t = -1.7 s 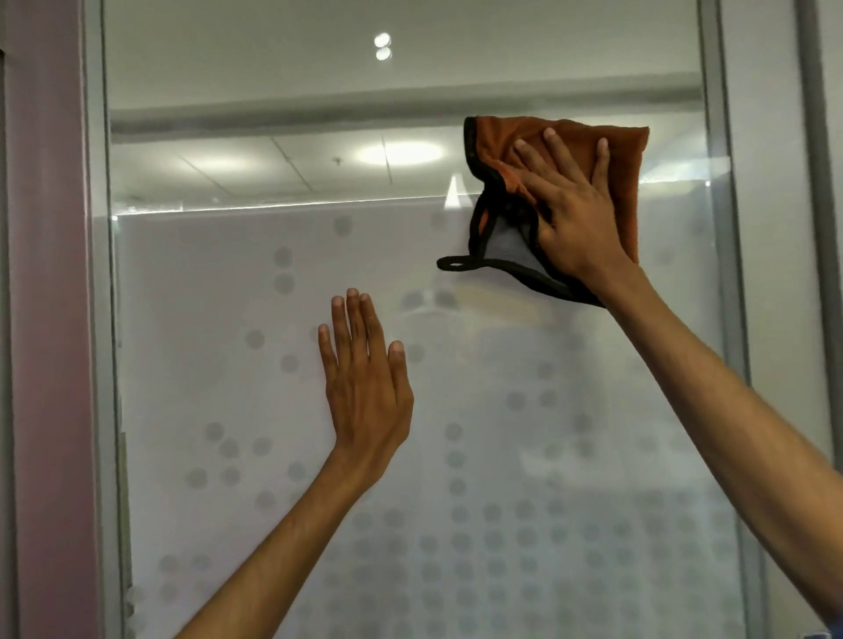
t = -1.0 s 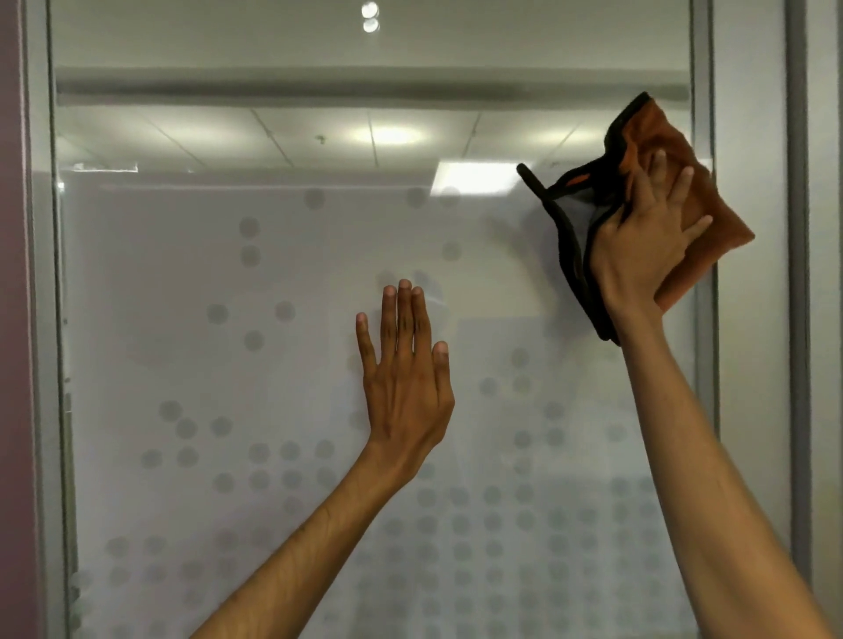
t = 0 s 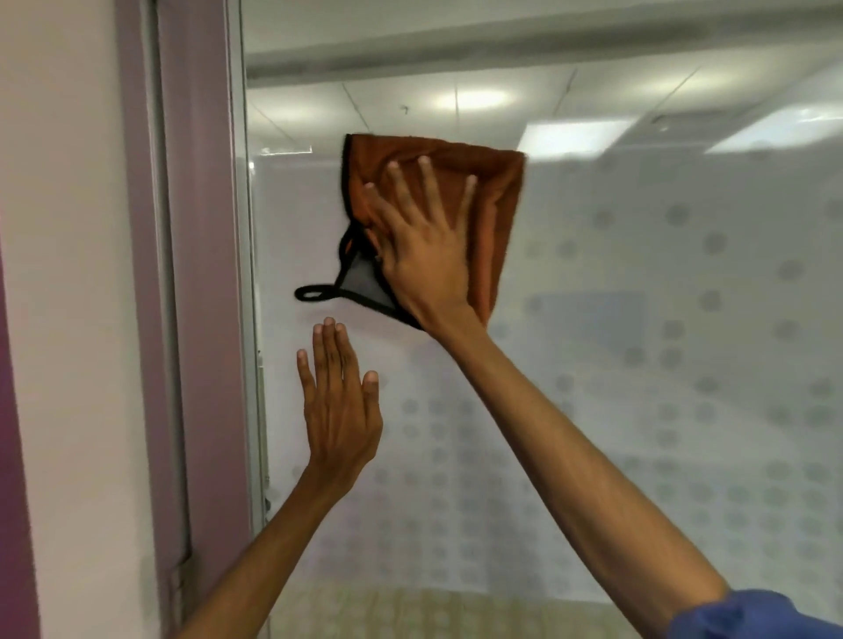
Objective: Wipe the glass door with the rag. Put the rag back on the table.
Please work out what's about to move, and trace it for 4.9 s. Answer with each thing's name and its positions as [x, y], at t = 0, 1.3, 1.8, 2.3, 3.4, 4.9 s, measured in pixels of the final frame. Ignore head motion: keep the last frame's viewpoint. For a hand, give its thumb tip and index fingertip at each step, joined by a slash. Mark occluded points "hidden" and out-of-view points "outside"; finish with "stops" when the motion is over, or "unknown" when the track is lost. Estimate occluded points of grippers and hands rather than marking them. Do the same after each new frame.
orange rag with black trim: [429, 227] [544, 323] [401, 293] [462, 308] [498, 467] outside
left hand: [364, 368]/[334, 327] [359, 421]/[330, 374] [347, 438]/[323, 391] [346, 438]/[321, 391] [455, 467]/[415, 456] outside
right hand: [376, 227]/[373, 194] [488, 315]/[493, 275] [342, 297]/[343, 258] [420, 317]/[406, 282] [516, 469]/[497, 418] outside

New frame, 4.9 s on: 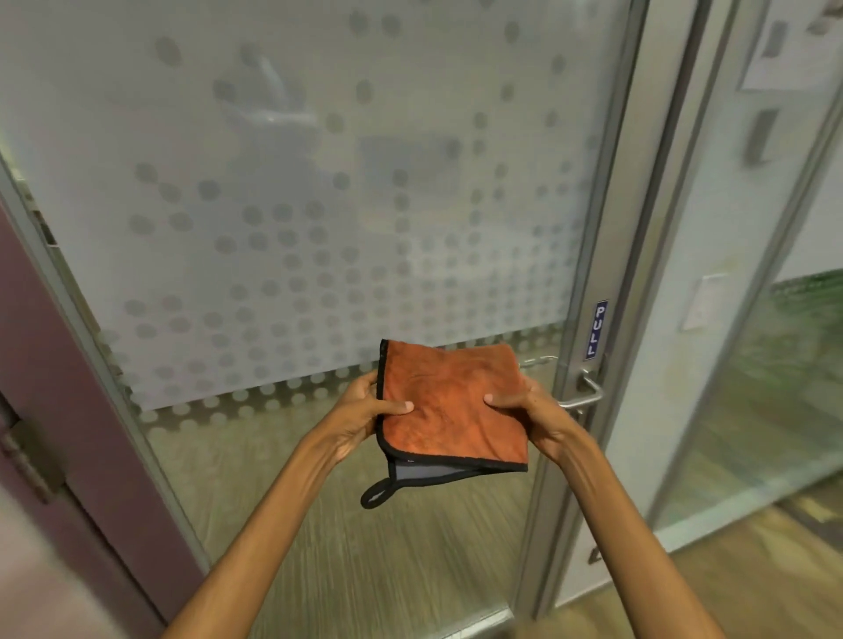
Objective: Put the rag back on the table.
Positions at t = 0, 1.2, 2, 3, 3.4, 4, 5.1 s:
orange rag with black trim: [452, 408] [842, 426] outside hidden hidden hidden hidden
left hand: [416, 407]/[409, 376] [751, 405]/[782, 392] outside unknown
right hand: [484, 403]/[479, 376] outside outside unknown

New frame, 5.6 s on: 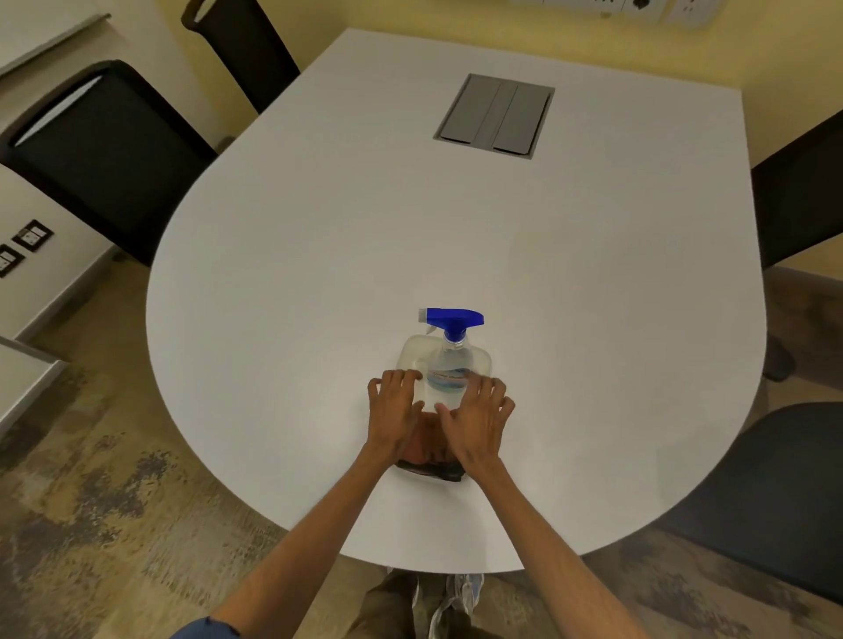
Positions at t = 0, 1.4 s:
spray bottle with blue nozzle: [450, 356] [433, 377]
left hand: [424, 396]/[419, 374] [417, 391]/[408, 358]
right hand: [440, 400]/[467, 375] [416, 390]/[446, 361]

